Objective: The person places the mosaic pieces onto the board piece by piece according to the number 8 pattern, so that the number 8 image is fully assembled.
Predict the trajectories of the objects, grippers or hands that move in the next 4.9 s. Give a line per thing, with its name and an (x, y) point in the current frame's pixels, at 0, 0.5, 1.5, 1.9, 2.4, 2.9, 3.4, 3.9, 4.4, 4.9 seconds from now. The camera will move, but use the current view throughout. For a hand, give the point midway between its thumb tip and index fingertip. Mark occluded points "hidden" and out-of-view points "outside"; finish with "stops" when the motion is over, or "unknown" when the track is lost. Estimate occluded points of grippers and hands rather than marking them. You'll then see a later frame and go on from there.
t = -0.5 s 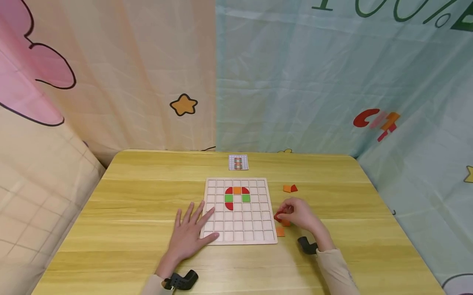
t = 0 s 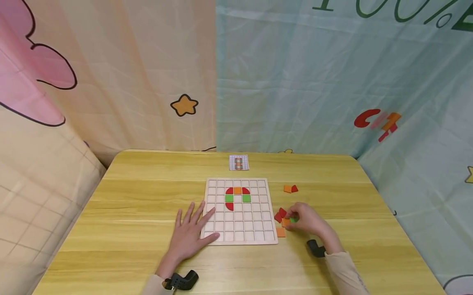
orange square tile: (285, 223) (285, 222) (266, 206) (242, 203) (238, 206) stops
right hand: (285, 225) (286, 224) (265, 208) (242, 203) (238, 205) (237, 207) (238, 209) (271, 202) (282, 216) (277, 220)

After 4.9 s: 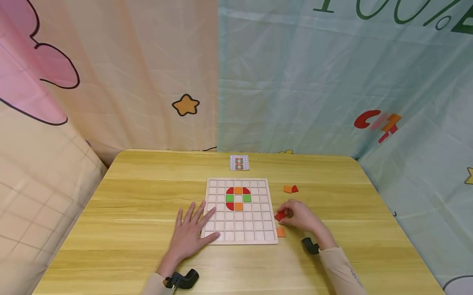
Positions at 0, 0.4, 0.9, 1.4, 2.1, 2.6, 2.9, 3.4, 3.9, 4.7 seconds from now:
red quarter-circle tile: (279, 216) (279, 217) (268, 209) (250, 205) stops
right hand: (278, 220) (281, 220) (269, 211) (250, 205) (247, 206) (244, 208) (245, 207) (251, 209) (286, 205) (281, 215)

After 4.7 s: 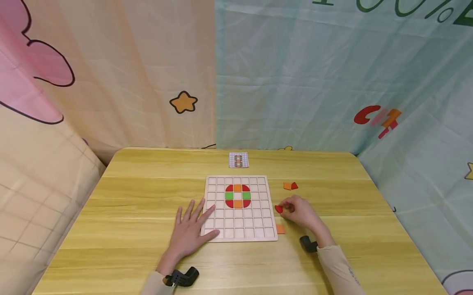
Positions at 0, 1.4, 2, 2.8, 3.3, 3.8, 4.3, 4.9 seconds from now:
red quarter-circle tile: (279, 209) (255, 209) (230, 213) stops
orange square tile: (287, 186) (287, 186) (287, 186) (287, 186) (287, 186) (287, 186) (283, 191) (281, 200)
right hand: (280, 212) (252, 213) (228, 213) (227, 216) (239, 211) (282, 189) (283, 193) (280, 202)

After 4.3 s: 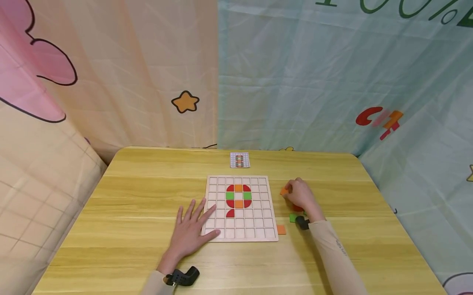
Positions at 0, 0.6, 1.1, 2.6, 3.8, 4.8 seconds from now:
orange square tile: (285, 192) (282, 201) (274, 203) (239, 213) stops
right hand: (284, 194) (281, 202) (274, 203) (239, 213) (264, 207) (295, 208)

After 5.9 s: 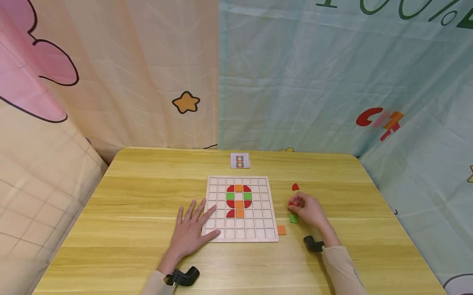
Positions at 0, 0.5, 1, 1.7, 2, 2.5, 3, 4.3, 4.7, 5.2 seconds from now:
red quarter-circle tile: (291, 204) (266, 207) (252, 213) (249, 214) stops
right hand: (289, 207) (263, 210) (249, 214) (248, 214) (248, 219) (251, 222) (279, 219) (293, 223) (293, 225) (289, 222)

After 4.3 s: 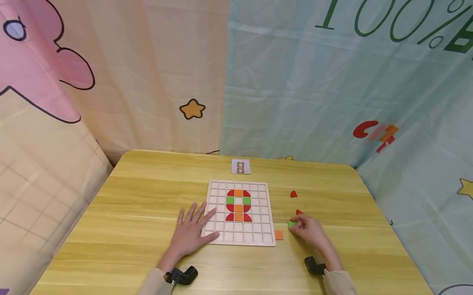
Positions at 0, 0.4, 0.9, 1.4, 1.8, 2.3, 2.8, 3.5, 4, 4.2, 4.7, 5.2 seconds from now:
green square tile: (292, 225) (291, 226) (288, 223) (251, 221) (231, 223) stops
right hand: (290, 228) (290, 229) (286, 226) (251, 223) (231, 225) (228, 226) (228, 227) (226, 229) (241, 226) (266, 217) (303, 219) (307, 222)

